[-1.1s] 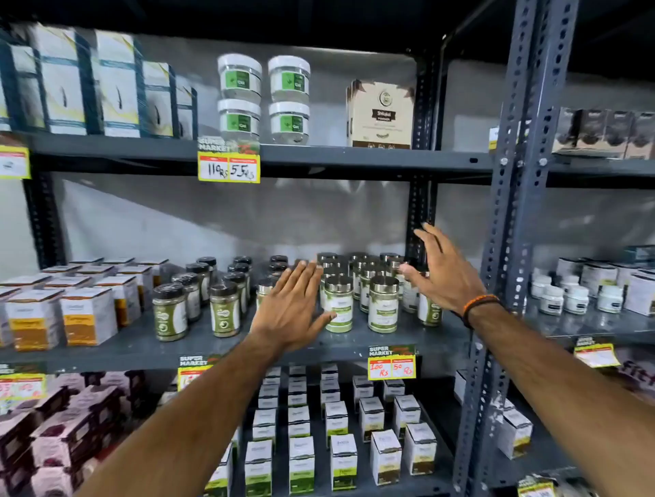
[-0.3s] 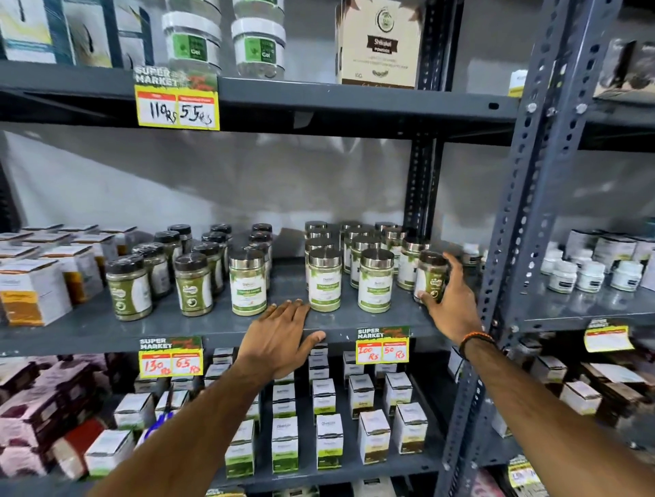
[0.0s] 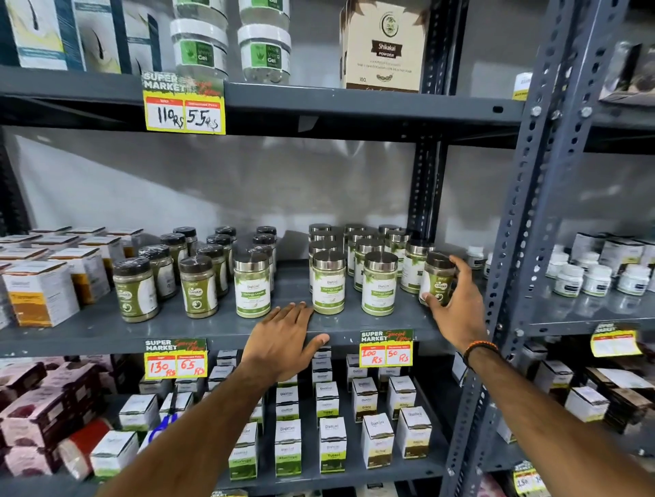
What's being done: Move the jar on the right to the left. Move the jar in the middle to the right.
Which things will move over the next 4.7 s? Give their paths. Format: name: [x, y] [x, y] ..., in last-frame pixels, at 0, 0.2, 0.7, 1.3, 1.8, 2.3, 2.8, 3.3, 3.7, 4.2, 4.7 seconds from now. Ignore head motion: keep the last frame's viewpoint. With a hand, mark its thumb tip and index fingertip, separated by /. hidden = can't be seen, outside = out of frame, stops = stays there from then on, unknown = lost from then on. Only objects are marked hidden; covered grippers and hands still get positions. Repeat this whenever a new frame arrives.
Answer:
green jar with dark lid: [438, 279] [440, 269] [323, 247] [209, 292] [213, 296] stops
white-labelled jar with silver lid: [252, 285] [252, 285] [252, 285] [252, 285] [252, 285] [252, 285] [249, 281] [316, 243] [423, 257] [427, 286] [424, 286]
left hand: [325, 333]/[308, 304] [325, 332]/[309, 302] [267, 298]/[249, 261] [107, 329]/[82, 297] [117, 335]/[109, 311] [119, 335]/[112, 310] [119, 335]/[110, 310] [174, 256]/[154, 227] [307, 287]/[283, 252] [309, 324]/[293, 303] [310, 325]/[292, 307]
right hand: [426, 299]/[452, 259] [424, 289]/[459, 248] [310, 271]/[344, 216] [195, 315]/[225, 262] [198, 322]/[226, 266] [242, 284]/[267, 245] [239, 303]/[263, 254] [306, 264]/[335, 208] [408, 267]/[444, 213] [416, 301]/[439, 256] [406, 314]/[436, 294]

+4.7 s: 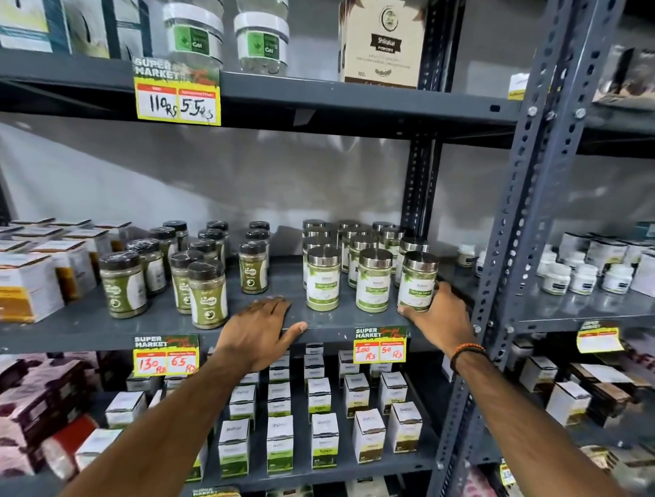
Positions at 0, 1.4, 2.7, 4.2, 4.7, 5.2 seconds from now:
green jar with dark lid: [208, 294] [208, 294] [208, 294] [208, 292] [252, 284] [253, 282]
white-labelled jar with silver lid: [418, 283] [422, 275] [427, 280] [404, 280] stops
left hand: [304, 321]/[286, 303] [303, 322]/[284, 300] [302, 322]/[283, 301] [107, 323]/[90, 292] [113, 330]/[100, 305] [112, 329]/[100, 306]
right hand: [400, 311]/[429, 291] [407, 299]/[422, 291] [411, 304]/[425, 300] [190, 311]/[219, 261] [235, 301]/[265, 253] [232, 308]/[255, 300]

